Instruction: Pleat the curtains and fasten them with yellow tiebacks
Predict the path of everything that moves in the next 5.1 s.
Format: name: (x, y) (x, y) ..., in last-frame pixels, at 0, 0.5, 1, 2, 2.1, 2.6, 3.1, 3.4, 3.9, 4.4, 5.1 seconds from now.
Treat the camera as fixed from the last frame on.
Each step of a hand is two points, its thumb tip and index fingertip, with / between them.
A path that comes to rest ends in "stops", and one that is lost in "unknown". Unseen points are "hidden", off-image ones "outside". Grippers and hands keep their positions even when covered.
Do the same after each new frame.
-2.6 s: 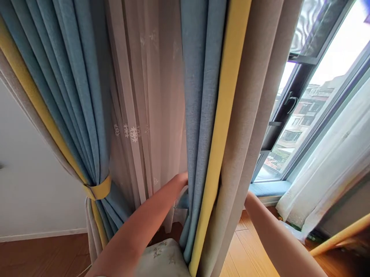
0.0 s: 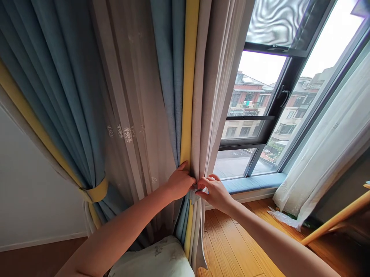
blue, yellow and beige curtain: (188, 131) (188, 130) (186, 129) (185, 128) (185, 129) (187, 123) (178, 105) stops
blue fabric tieback: (195, 195) (194, 192) (193, 188) (194, 188) (194, 187) (189, 185) (177, 170) stops
white embroidered sheer curtain: (142, 127) (142, 127) (142, 127) (142, 127) (142, 127) (142, 127) (142, 127) (133, 115) (138, 119) (143, 123) (142, 120)
left hand: (193, 186)/(191, 189) (192, 191)/(192, 189) (191, 184)/(191, 186) (192, 184)/(190, 187) (193, 184)/(189, 186) (188, 183)/(193, 178) (127, 167)/(128, 166) (124, 169)/(125, 168) (150, 162)/(153, 164) (143, 162)/(146, 162) (129, 162)/(122, 160)
right hand: (197, 191)/(199, 189) (197, 186)/(198, 185) (193, 199)/(191, 195) (187, 193)/(187, 191) (187, 192)/(187, 190) (187, 210)/(188, 207) (145, 177)/(146, 173) (138, 159)/(139, 158) (148, 168)/(150, 164) (161, 163)/(160, 164) (164, 165)/(165, 170)

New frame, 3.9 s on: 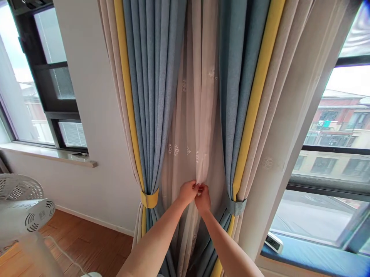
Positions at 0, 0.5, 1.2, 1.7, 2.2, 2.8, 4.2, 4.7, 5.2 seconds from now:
white embroidered sheer curtain: (195, 142) (198, 146) (198, 143) (202, 147) (198, 148) (206, 145) (201, 149) (192, 149) (184, 150)
blue, yellow and beige curtain with yellow tieback: (146, 135) (146, 135) (146, 135) (146, 135) (146, 135) (146, 135) (146, 135) (137, 133) (127, 130)
left hand: (199, 184)/(200, 188) (190, 182)/(192, 183) (177, 178)/(172, 175) (207, 193)/(208, 192) (191, 197)/(192, 188) (176, 180)/(174, 179) (192, 213)/(195, 208) (145, 193)/(147, 190) unknown
right hand: (195, 190)/(197, 186) (208, 188)/(206, 189) (212, 192)/(212, 197) (215, 192)/(213, 195) (209, 189)/(208, 194) (229, 188)/(227, 193) (211, 194)/(210, 194) (210, 189)/(209, 192) (209, 190)/(209, 194)

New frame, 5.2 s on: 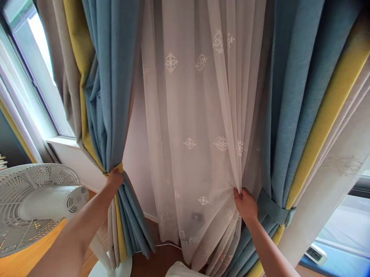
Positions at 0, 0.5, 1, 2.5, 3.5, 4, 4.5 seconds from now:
white embroidered sheer curtain: (205, 142) (210, 140) (218, 141) (217, 140) (218, 140) (217, 140) (216, 138)
blue, yellow and beige curtain with yellow tieback: (146, 122) (136, 120) (154, 119) stops
right hand: (235, 188)/(235, 192) (242, 190)/(242, 195) (246, 192)/(245, 194) (225, 187)/(225, 187) (231, 192)/(231, 191) (233, 192)/(232, 190) (227, 189)/(229, 188)

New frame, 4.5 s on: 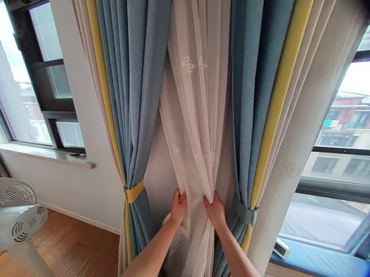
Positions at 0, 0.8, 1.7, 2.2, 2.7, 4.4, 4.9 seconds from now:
white embroidered sheer curtain: (195, 146) (192, 147) (191, 147) (191, 146) (185, 143) (190, 145) (197, 147)
left hand: (184, 191)/(184, 191) (183, 188)/(184, 192) (188, 191)/(187, 190) (180, 188)/(181, 189) (179, 186)/(179, 189) (161, 189)/(163, 188) (169, 189)/(170, 188)
right hand: (205, 195)/(208, 193) (193, 206)/(190, 202) (186, 207)/(180, 201) (210, 188)/(209, 185) unknown

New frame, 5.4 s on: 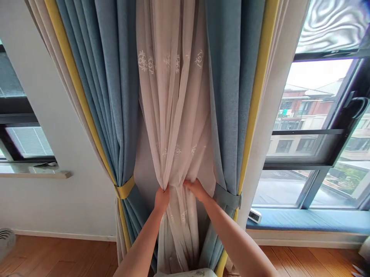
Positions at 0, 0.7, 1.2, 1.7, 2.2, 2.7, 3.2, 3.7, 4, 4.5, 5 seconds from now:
white embroidered sheer curtain: (176, 142) (172, 141) (171, 141) (170, 143) (171, 143) (169, 142) (166, 141) (169, 141) (169, 140) (169, 139) (173, 138)
right hand: (183, 181)/(181, 178) (192, 180)/(199, 170) (180, 178)/(181, 176) (180, 178)/(180, 177) (178, 193)/(178, 184) (186, 195)/(184, 187) (187, 174)/(189, 170) (201, 173)/(203, 171) (190, 163)/(192, 156) (192, 171)/(192, 167) (186, 172)/(185, 172)

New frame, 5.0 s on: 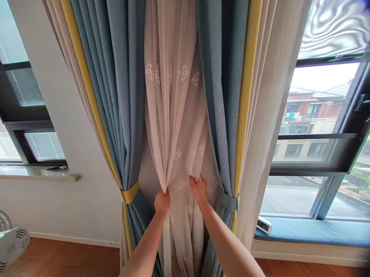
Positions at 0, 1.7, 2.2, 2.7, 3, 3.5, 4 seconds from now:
white embroidered sheer curtain: (176, 142) (173, 146) stops
right hand: (189, 176)/(188, 177) (194, 182)/(196, 175) (181, 196)/(175, 195) (205, 173)/(204, 171) (183, 180)/(178, 178) (195, 179)/(199, 175) (187, 186)/(185, 187)

